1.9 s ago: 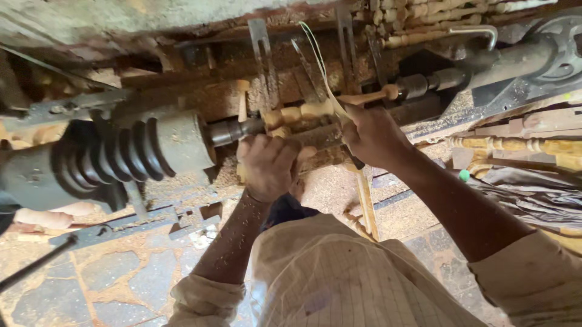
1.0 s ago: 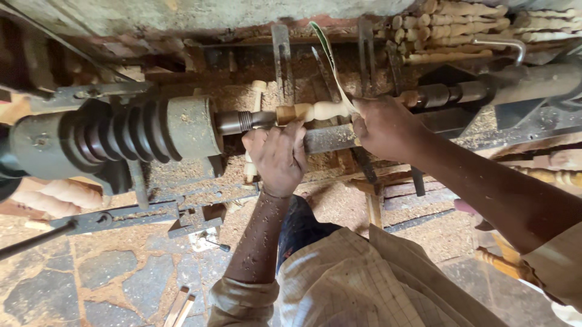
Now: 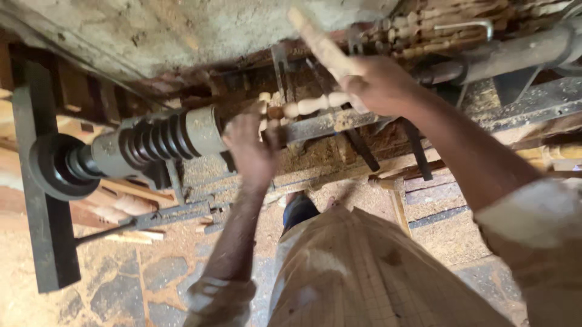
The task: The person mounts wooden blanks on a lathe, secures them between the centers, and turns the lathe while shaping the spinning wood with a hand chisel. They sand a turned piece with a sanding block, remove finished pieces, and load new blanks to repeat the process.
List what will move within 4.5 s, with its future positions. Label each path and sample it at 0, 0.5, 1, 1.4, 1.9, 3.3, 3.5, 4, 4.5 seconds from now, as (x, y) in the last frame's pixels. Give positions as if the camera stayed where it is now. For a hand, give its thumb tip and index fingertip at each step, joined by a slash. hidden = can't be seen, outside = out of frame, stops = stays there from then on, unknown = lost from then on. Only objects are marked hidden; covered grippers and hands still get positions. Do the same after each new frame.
sandpaper strip: (331, 57) (339, 111) (328, 99) (329, 106) (329, 106) (313, 121) (317, 116) (327, 114) (326, 114)
left hand: (272, 117)/(263, 101) (322, 98)/(325, 90) (310, 93)/(318, 94) (315, 96)/(319, 98) (317, 98)/(318, 101) (301, 119)/(310, 108) (304, 110)/(315, 106) (313, 101)/(319, 105) (315, 107)/(318, 106)
right hand: (348, 85)/(348, 78) (344, 134)/(351, 111) (330, 118)/(333, 116) (322, 128)/(333, 114) (332, 130)/(336, 111) (323, 144)/(326, 138) (322, 125)/(325, 117) (323, 119)/(332, 118) (320, 123)/(334, 126)

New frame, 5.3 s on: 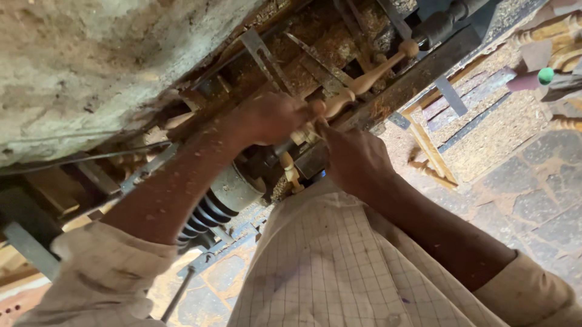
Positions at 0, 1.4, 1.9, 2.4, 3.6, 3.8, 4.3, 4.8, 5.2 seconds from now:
sandpaper strip: (315, 123) (303, 146) hidden hidden (342, 81) (349, 75) (354, 78) (345, 81) (341, 81)
left hand: (317, 111)/(304, 126) (296, 131)/(289, 139) unknown
right hand: (327, 148)/(319, 122) (323, 172)/(313, 161) unknown

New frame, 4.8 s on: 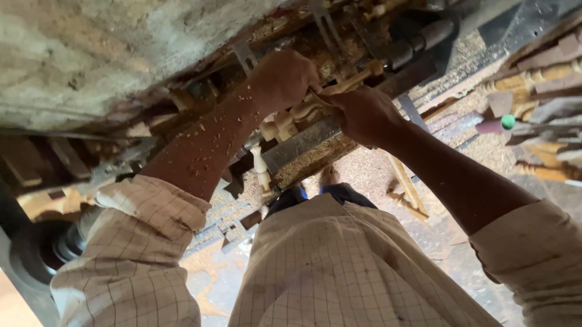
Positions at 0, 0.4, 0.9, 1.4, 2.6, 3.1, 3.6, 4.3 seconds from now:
sandpaper strip: (320, 97) (316, 97) (306, 89) (310, 79) (315, 70) (320, 63) (331, 53) (349, 36)
left hand: (304, 81)/(306, 88) (307, 91)/(304, 94) (292, 152)/(289, 135) (286, 148)/(289, 137) (310, 106)/(295, 97) (317, 115)/(297, 91) (318, 111)/(293, 92) (327, 108)/(296, 93)
right hand: (333, 112)/(319, 95) (338, 115)/(317, 95) (333, 104)/(322, 95) (335, 93)/(329, 80) (333, 83)/(350, 73) (338, 79)/(349, 76) (345, 72)/(361, 67) (370, 57)/(384, 43)

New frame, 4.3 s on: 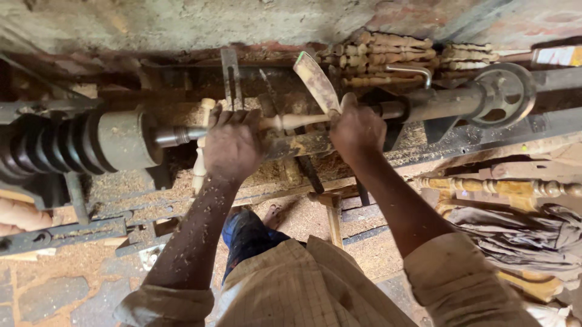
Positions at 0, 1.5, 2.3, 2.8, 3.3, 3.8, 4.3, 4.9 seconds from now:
sandpaper strip: (321, 89) (317, 139) (305, 87) (293, 81) (296, 99) (309, 95) (271, 109) (303, 139)
left hand: (281, 138)/(259, 114) (317, 136)/(316, 118) (317, 110)/(304, 109) (298, 107)/(274, 108) (297, 121)/(288, 115) (310, 116)/(309, 110) (259, 124)/(268, 125) (291, 126)/(289, 130)
right hand: (333, 114)/(347, 107) (342, 170)/(337, 158) (361, 141)/(338, 115) (347, 134)/(325, 109) (317, 130)/(308, 130) (321, 130)/(309, 123) (310, 129)/(294, 122) (310, 135)/(302, 125)

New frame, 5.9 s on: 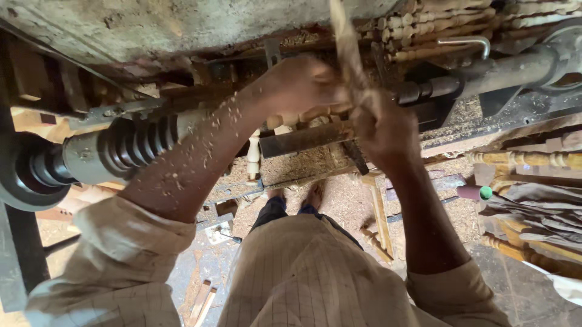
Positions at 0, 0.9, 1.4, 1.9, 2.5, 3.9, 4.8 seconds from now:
sandpaper strip: (350, 59) (311, 83) (350, 157) (323, 114) stops
long dark metal chisel: (340, 125) (340, 125) (340, 125) (340, 125) (345, 121) (330, 222) (302, 224)
left hand: (342, 100)/(338, 92) (316, 121)/(318, 122) (321, 116)/(315, 108) (268, 231)/(256, 216) (287, 264)/(279, 253) (293, 158)/(301, 149) (287, 149)/(297, 142)
right hand: (357, 105)/(357, 102) (335, 120)/(330, 100) (361, 195)/(362, 197) (355, 150)/(358, 140) (351, 155)/(360, 156) (364, 284)/(363, 245) (313, 295)/(326, 257)

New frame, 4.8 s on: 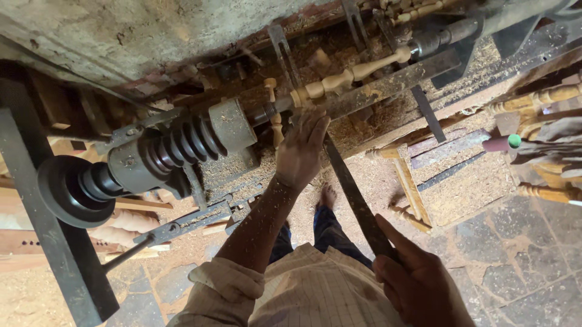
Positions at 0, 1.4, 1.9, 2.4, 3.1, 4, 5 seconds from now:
long dark metal chisel: (352, 193) (346, 195) (385, 173) (381, 184) (340, 200) (323, 203) (372, 183)
right hand: (378, 261)/(379, 224) (367, 265)/(369, 229) (437, 227)/(426, 198) (426, 239)/(417, 209) (347, 270)/(357, 233) (313, 264)/(331, 229) (408, 248)/(407, 214)

